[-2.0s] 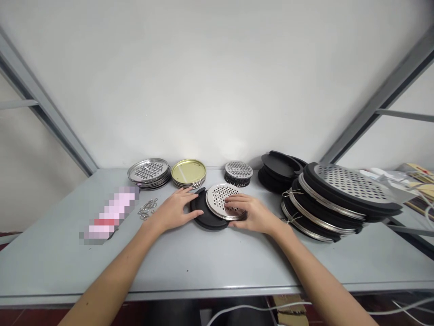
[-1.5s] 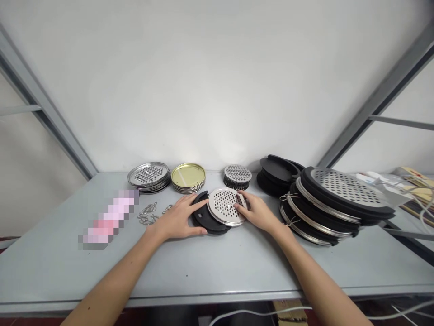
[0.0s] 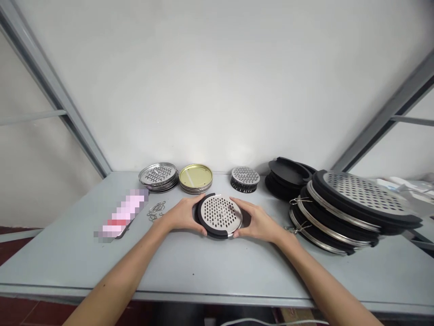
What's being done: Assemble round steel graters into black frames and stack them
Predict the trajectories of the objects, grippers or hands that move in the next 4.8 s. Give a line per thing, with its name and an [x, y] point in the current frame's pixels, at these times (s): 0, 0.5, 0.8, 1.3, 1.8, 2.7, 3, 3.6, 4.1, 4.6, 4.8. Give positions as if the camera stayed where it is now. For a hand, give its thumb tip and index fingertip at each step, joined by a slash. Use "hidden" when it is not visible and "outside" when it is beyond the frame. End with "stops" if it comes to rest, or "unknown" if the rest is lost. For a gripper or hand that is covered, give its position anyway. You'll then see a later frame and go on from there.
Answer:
round black plastic frame: [217, 218] [217, 217] [217, 214] [232, 211] [224, 218] stops
small metal wire clip: hidden hidden hidden hidden hidden [189, 206] [189, 208] [192, 208] [193, 207] [218, 209] [220, 215]
left hand: [206, 237]/[210, 193] [208, 243]/[215, 197] [210, 228]/[212, 197] [210, 201]/[212, 193] [216, 246]/[219, 204] [192, 202]/[191, 197] [191, 207]/[190, 210] [191, 207]/[191, 206] [191, 208]/[191, 210] [214, 208]/[216, 208] [220, 210]/[221, 210]
right hand: [234, 237]/[230, 198] [235, 237]/[230, 203] [237, 230]/[232, 200] [246, 197]/[239, 195] [236, 203]/[233, 202] [235, 209]/[231, 201] [235, 209]/[231, 201] [236, 209]/[232, 201] [236, 210]/[232, 201] [228, 217]/[223, 204] [229, 218]/[221, 212]

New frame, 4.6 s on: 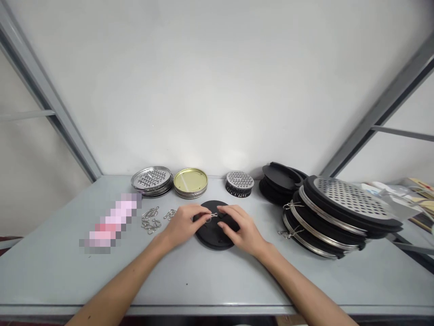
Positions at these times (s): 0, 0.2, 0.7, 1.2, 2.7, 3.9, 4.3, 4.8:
round black plastic frame: [217, 225] [218, 226] [218, 226] [218, 226] [217, 238] [220, 240] stops
small metal wire clip: [213, 215] [215, 221] [217, 217] [222, 214] [212, 208] hidden hidden [219, 209]
left hand: [209, 214]/[211, 214] [215, 216]/[216, 216] [212, 213]/[212, 215] [214, 220]/[216, 208] [208, 215]/[211, 205] [217, 218]/[213, 210] [216, 217]/[214, 209] [218, 218]/[219, 208]
right hand: [223, 223]/[218, 209] [224, 224]/[216, 218] [229, 215]/[219, 211] [225, 212]/[222, 208] [217, 208]/[213, 208] [221, 210]/[211, 210] [221, 210]/[211, 211] [225, 209]/[216, 209]

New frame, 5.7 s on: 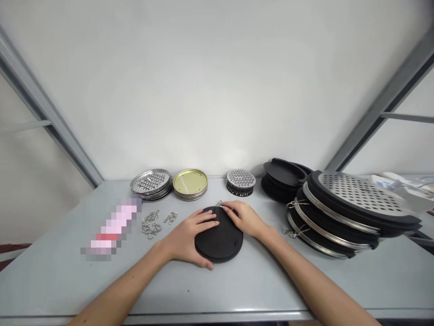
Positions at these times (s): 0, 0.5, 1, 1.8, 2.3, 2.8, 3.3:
round perforated steel grater: hidden [215, 213] [231, 227] [215, 204] [213, 202] [214, 197] [207, 211]
round black plastic frame: [219, 235] [212, 208] [226, 232] [214, 212] [212, 209] [214, 204] [207, 214]
left hand: [210, 272]/[221, 222] [188, 197]/[199, 193] [207, 230]/[218, 219] [205, 225]/[208, 206] [200, 219]/[198, 197] [195, 212]/[198, 203] [206, 225]/[217, 220]
right hand: [226, 206]/[220, 206] [228, 200]/[225, 192] [228, 199]/[226, 204] [233, 213]/[223, 206] [231, 212]/[226, 203] [230, 210]/[235, 187] [223, 220]/[210, 211]

